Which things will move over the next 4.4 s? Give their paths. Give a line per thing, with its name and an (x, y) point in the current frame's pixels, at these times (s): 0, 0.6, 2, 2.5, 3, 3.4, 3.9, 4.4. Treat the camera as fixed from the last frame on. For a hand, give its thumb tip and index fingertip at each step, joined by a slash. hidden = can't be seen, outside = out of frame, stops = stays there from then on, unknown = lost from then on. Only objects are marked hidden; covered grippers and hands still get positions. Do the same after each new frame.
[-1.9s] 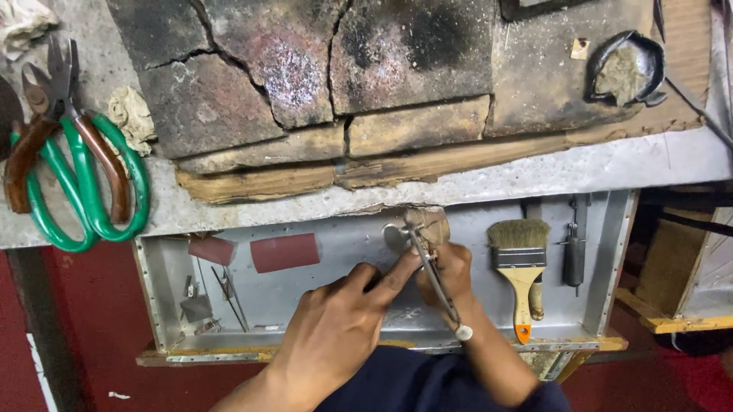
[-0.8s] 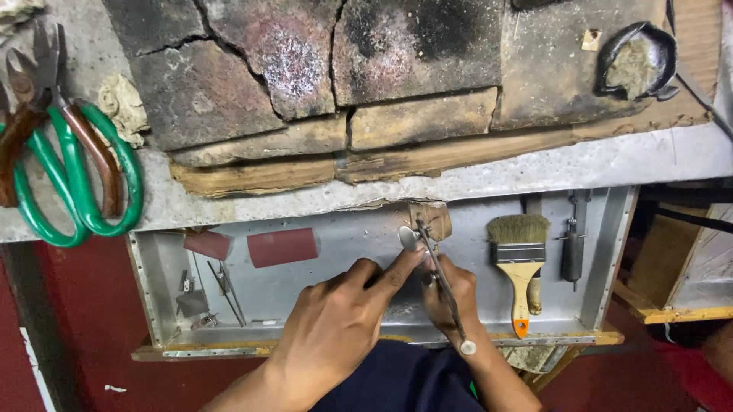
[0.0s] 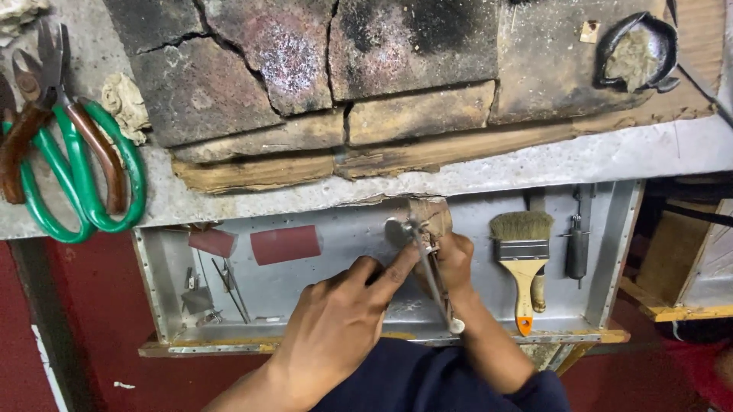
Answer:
right hand: (420, 245)/(427, 249) (426, 261)/(423, 246) (434, 258)/(430, 258) (430, 256)/(426, 250) (429, 260)/(426, 261) (432, 254)/(436, 259) (429, 258)/(433, 256) (433, 254)/(442, 270)

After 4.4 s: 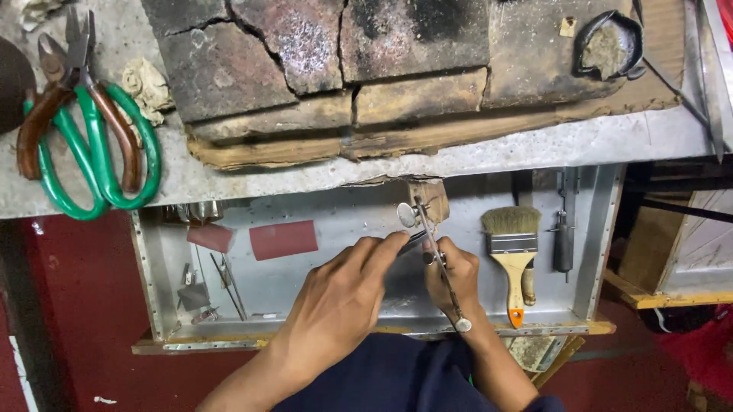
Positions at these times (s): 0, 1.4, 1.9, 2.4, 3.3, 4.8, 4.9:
jeweler's saw: (441, 265) (445, 268) (449, 273) (449, 270) (445, 270) (468, 275) (464, 265)
small metal workpiece in tweezers: (415, 239) (420, 244) (425, 242) (428, 240) hidden hidden (435, 237)
left hand: (370, 281)/(403, 236) (381, 280)/(413, 234) (382, 284)/(418, 229) stops
right hand: (428, 247)/(438, 263) (430, 239)/(427, 242) (430, 253)/(427, 251) (430, 252)/(425, 239) (430, 251)/(425, 250) (459, 231)/(457, 244) (441, 235)/(446, 251)

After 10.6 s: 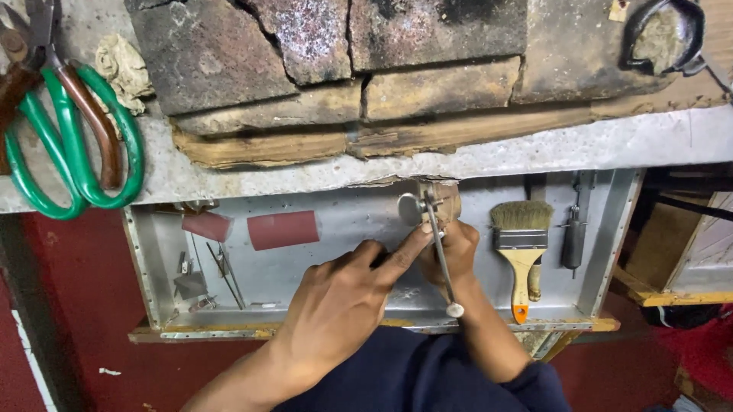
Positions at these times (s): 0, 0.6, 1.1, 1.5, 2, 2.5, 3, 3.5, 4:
jeweler's saw: (441, 252) (451, 263) (454, 266) (450, 258) (449, 257) (454, 267) (455, 269) (450, 271) (450, 265)
right hand: (430, 231)/(437, 246) (436, 247)/(434, 245) (438, 249)/(435, 259) (435, 242)/(431, 241) (433, 224)/(445, 243) (441, 249)/(438, 231) (439, 250)/(437, 244) (442, 253)/(437, 252) (439, 248)/(437, 252)

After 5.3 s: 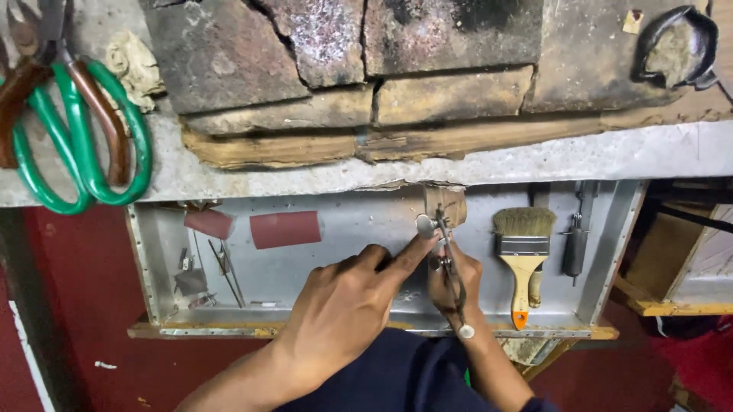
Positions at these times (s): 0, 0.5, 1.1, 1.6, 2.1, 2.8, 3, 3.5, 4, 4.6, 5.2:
jeweler's saw: (452, 269) (452, 262) (462, 263) (457, 269) (450, 269) (437, 252) (447, 266) (447, 260) (443, 248) (436, 249) (453, 257)
right hand: (439, 251)/(433, 238) (442, 248)/(437, 248) (443, 247)/(443, 224) (442, 253)/(436, 246) (442, 252)/(439, 257) (437, 239)/(438, 243) (440, 254)/(437, 255) (440, 250)/(440, 259) (435, 241)/(431, 233) (440, 238)/(440, 243) (439, 246)/(436, 252)

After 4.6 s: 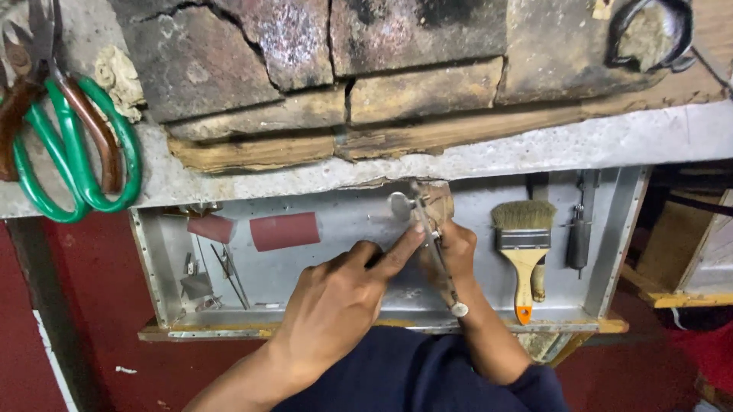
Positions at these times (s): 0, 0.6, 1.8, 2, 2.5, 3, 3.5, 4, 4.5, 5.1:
jeweler's saw: (436, 250) (451, 257) (433, 263) (446, 268) (443, 262) (438, 251) (444, 256) (465, 248) (605, 331) (639, 371)
small metal workpiece in tweezers: (431, 236) (430, 240) (426, 238) (422, 242) (422, 239) (424, 236) (426, 240) (430, 250) (429, 303) (442, 310)
left hand: (369, 284)/(415, 232) (372, 274)/(422, 228) (385, 280)/(418, 229) (388, 277)/(418, 228) (382, 280)/(419, 230) (383, 278)/(418, 229) (380, 277)/(420, 229) (389, 282)/(419, 240) (393, 323)/(408, 295) (396, 331)/(429, 300)
right hand: (440, 239)/(440, 244) (437, 246)/(434, 252) (436, 231)/(439, 238) (440, 246)/(441, 257) (443, 250)/(438, 252) (441, 237)/(435, 236) (442, 244)/(431, 231) (447, 239)/(433, 228) (445, 297)/(463, 278) (444, 324)/(455, 293)

